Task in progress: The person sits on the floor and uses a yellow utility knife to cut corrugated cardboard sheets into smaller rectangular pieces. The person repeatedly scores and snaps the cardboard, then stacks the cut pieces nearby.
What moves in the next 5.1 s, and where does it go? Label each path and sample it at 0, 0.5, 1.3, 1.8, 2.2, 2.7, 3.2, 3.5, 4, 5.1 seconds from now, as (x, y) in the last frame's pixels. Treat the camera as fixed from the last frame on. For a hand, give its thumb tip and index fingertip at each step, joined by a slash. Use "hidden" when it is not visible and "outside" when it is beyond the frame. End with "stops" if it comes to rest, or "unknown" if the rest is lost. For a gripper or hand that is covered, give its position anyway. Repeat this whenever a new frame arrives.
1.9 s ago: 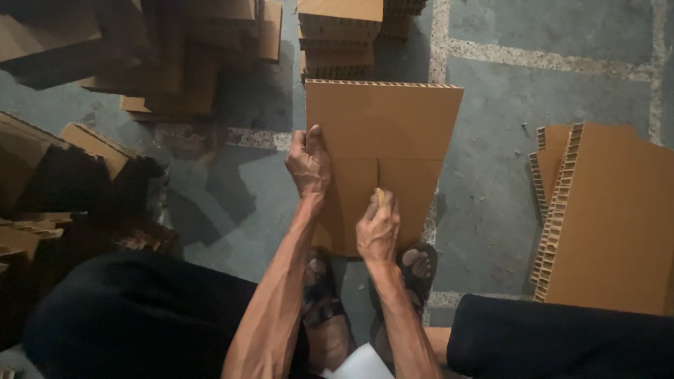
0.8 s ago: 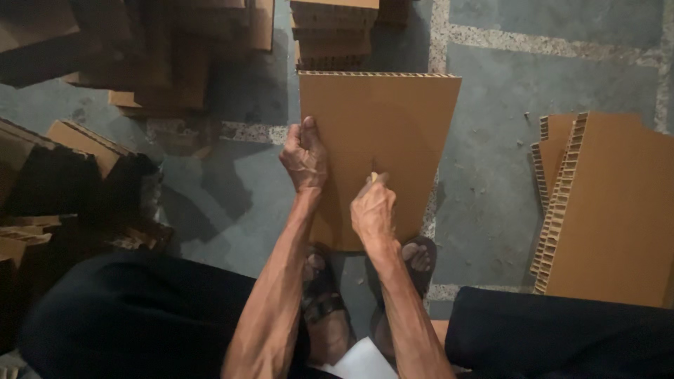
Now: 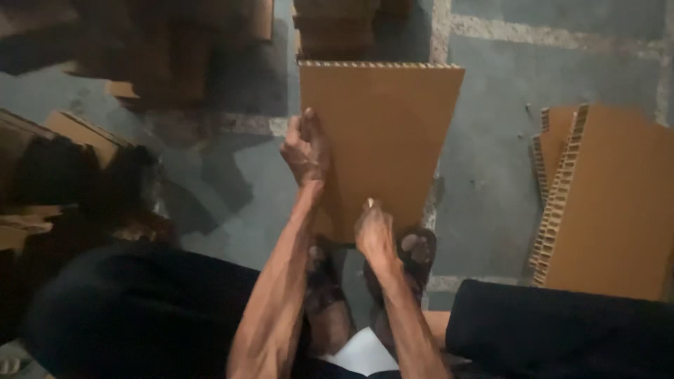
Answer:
yellow utility knife: (371, 203) (370, 209) (369, 217) (391, 255) (403, 247) (398, 237) (384, 223) (376, 219) (417, 224) (400, 260)
L-shaped honeycomb cardboard piece: (371, 126) (373, 129) (368, 127) (333, 97) (347, 94) (355, 141) (349, 158) (355, 145) (289, 146) (347, 225)
L-shaped honeycomb cardboard piece: hidden hidden hidden (400, 191) (416, 185) (404, 185) (394, 188) (392, 190) (368, 194) (382, 169)
left hand: (313, 118)/(314, 133) (311, 111)/(313, 131) (311, 114)/(313, 133) (271, 108)/(272, 119) (281, 95)/(271, 103) (342, 145)/(319, 150) (343, 157)/(332, 159) (342, 174)/(336, 174) (268, 166)/(272, 176) (303, 167)/(295, 195)
right hand: (365, 219)/(370, 212) (368, 216)/(371, 217) (365, 229)/(369, 218) (378, 238)/(382, 236) (390, 224)/(398, 200) (383, 245)/(380, 222) (372, 219)/(383, 223) (369, 207)/(380, 212) (396, 207)/(407, 208) (416, 218)/(418, 220)

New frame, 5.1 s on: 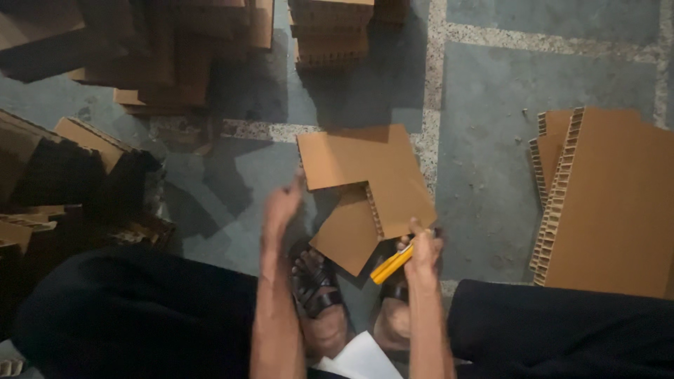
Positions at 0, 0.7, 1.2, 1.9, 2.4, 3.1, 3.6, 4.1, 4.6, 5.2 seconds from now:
yellow utility knife: (398, 260) (412, 274) (412, 272) (433, 269) (403, 273) (538, 229) (589, 250) (570, 242) (585, 237) (590, 228)
L-shaped honeycomb cardboard piece: (345, 226) (326, 187) (355, 185) (362, 84) outside stops
L-shaped honeycomb cardboard piece: (379, 171) (374, 172) (360, 179) (364, 79) outside stops
bunch of honeycomb cardboard sheets: (612, 203) (612, 203) (612, 203) (612, 203) (612, 203) (612, 203) (642, 190) (623, 204) (608, 107) (422, 112)
left hand: (301, 170)/(293, 197) (339, 203)/(345, 199) (355, 200)/(352, 209) (415, 123)/(403, 111) (427, 60)/(400, 61) (441, 204)/(441, 213) (576, 232)/(554, 218) (528, 236)/(512, 229) (534, 142)/(519, 79) (401, 149)/(436, 55)
right hand: (413, 218)/(415, 220) (399, 237)/(411, 224) (385, 245)/(404, 240) (449, 210)/(435, 226) (396, 229)/(396, 231) (539, 199)/(544, 191) (572, 222)/(583, 207) (557, 217)/(566, 202) (565, 210)/(569, 198) (578, 198)/(580, 185)

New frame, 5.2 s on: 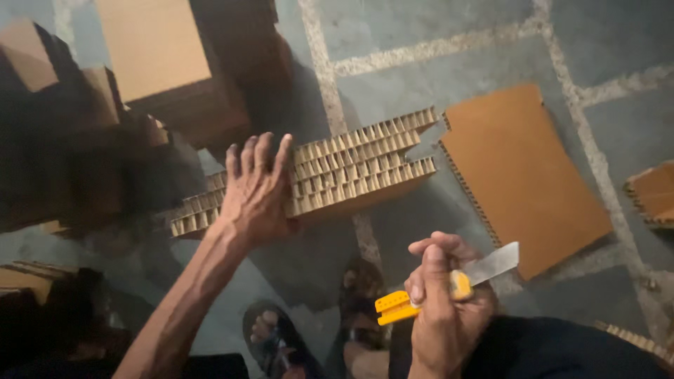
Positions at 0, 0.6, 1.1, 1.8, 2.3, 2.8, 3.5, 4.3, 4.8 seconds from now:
yellow utility knife: (451, 285) (433, 281) (429, 271) (436, 291) (435, 277) (439, 298) (441, 231) (422, 208) (457, 239)
bunch of honeycomb cardboard sheets: (316, 174) (311, 213) (286, 216) (286, 216) (286, 216) (286, 216) (286, 216) (292, 224) (322, 208)
rectangular honeycomb cardboard sheet: (523, 181) (523, 181) (523, 181) (535, 140) (540, 154) (313, 215) (247, 278) (218, 279) (263, 248)
left hand: (296, 222)/(287, 135) (286, 178)/(295, 145) (442, 178)/(425, 142) (484, 128)/(461, 100) (484, 150)/(464, 139) (292, 196)/(286, 165) (218, 250)/(217, 231) (218, 254)/(238, 248) (254, 226)/(270, 218)
right hand: (436, 253)/(435, 239) (416, 247)/(415, 237) (418, 240)/(418, 226) (429, 267)/(429, 258) (426, 253)/(429, 244) (427, 251)/(425, 242) (401, 208)/(430, 191) (385, 188)/(409, 162) (437, 174)/(432, 192)

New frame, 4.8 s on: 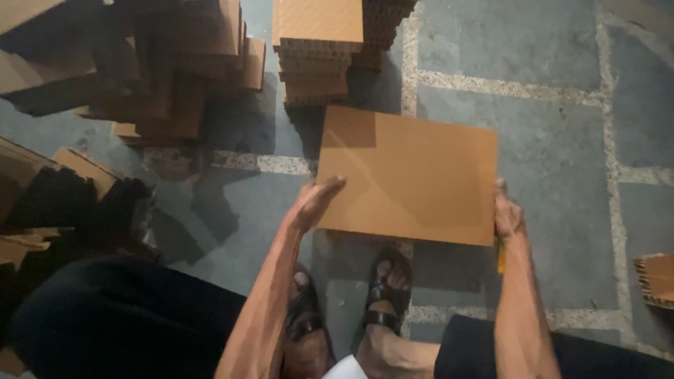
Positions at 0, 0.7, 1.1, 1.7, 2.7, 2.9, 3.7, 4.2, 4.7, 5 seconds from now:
yellow utility knife: (501, 247) (445, 226) (434, 253) (397, 286) (405, 237) (406, 237) (396, 226) (432, 271) (399, 221) (389, 216)
bunch of honeycomb cardboard sheets: (405, 181) (454, 139) stops
rectangular honeycomb cardboard sheet: (406, 176) (430, 176) (442, 194) (423, 200) (471, 159) (473, 162) (487, 173) (428, 213) (386, 230) (389, 241)
left hand: (341, 179)/(346, 181) (384, 175)/(387, 110) (392, 147)/(383, 123) (370, 158)/(354, 146) (411, 158)/(410, 97) (417, 144)/(414, 93) (422, 142)/(427, 95) (362, 167)/(363, 151) (348, 180)/(351, 165) (359, 190)/(358, 174)
right hand: (501, 184)/(484, 202) (417, 222)/(440, 221) (413, 235)/(432, 237) (422, 242)/(428, 260) (449, 201)/(435, 193) (453, 208)/(438, 198) (443, 212)/(426, 203) (465, 270)/(455, 266) (392, 216)/(400, 202) (373, 223)/(384, 214)

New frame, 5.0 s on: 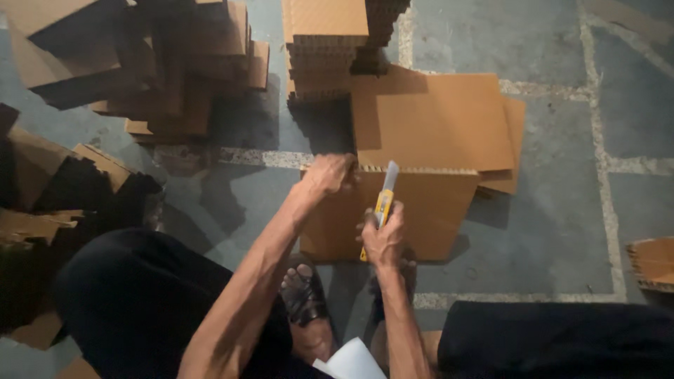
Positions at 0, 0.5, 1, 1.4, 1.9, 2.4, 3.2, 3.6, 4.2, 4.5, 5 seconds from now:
yellow utility knife: (383, 205) (371, 200) (369, 198) (367, 184) (370, 185) (361, 227) (453, 250) (439, 163) (372, 209) (363, 206) (362, 190)
rectangular honeycomb cardboard sheet: (384, 214) (384, 208) (386, 207) (387, 205) (396, 195) (390, 200) (422, 151) (359, 190) (381, 208) stops
left hand: (354, 182)/(353, 169) (349, 186)/(345, 167) (349, 185)/(348, 164) (352, 185)/(349, 163) (352, 178)/(350, 155) (361, 171)/(359, 153) (324, 182)/(321, 164) (311, 188)/(246, 173) (339, 186)/(336, 172) (341, 184)/(335, 170) (339, 189)/(338, 170)
right hand: (368, 211)/(379, 204) (364, 206)/(371, 191) (362, 205)/(365, 203) (362, 196)/(367, 195) (365, 195)/(369, 197) (355, 237)/(360, 236) (427, 235)/(443, 230) (436, 187)/(436, 176) (366, 216)/(372, 201) (356, 213)/(361, 207) (356, 196)/(360, 198)

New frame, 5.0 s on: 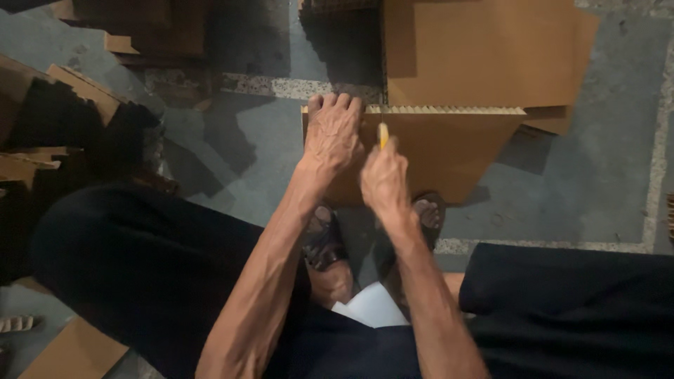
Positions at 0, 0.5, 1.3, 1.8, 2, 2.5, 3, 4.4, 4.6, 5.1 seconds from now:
yellow utility knife: (383, 137) (380, 148) (359, 182) (420, 231) (457, 206) (414, 179) (387, 161) (383, 163) (381, 170) (372, 184)
rectangular honeycomb cardboard sheet: (409, 155) (412, 154) (398, 148) (417, 119) (464, 89) (388, 122) (387, 114) (390, 113) (388, 107) (381, 115)
left hand: (355, 135)/(356, 112) (361, 125)/(359, 108) (372, 120)/(373, 96) (355, 119)/(350, 93) (336, 147)/(334, 127) (324, 88)/(321, 110) (325, 84)/(326, 102) (325, 80)/(326, 100) (325, 78)/(324, 96) (330, 83)/(324, 99)
right hand: (376, 144)/(381, 146) (373, 158)/(381, 155) (352, 198)/(358, 196) (406, 227)/(407, 215) (444, 187)/(457, 178) (408, 180)/(418, 169) (381, 165)/(386, 151) (371, 175)/(387, 155) (373, 182)/(382, 167) (366, 193)/(372, 187)

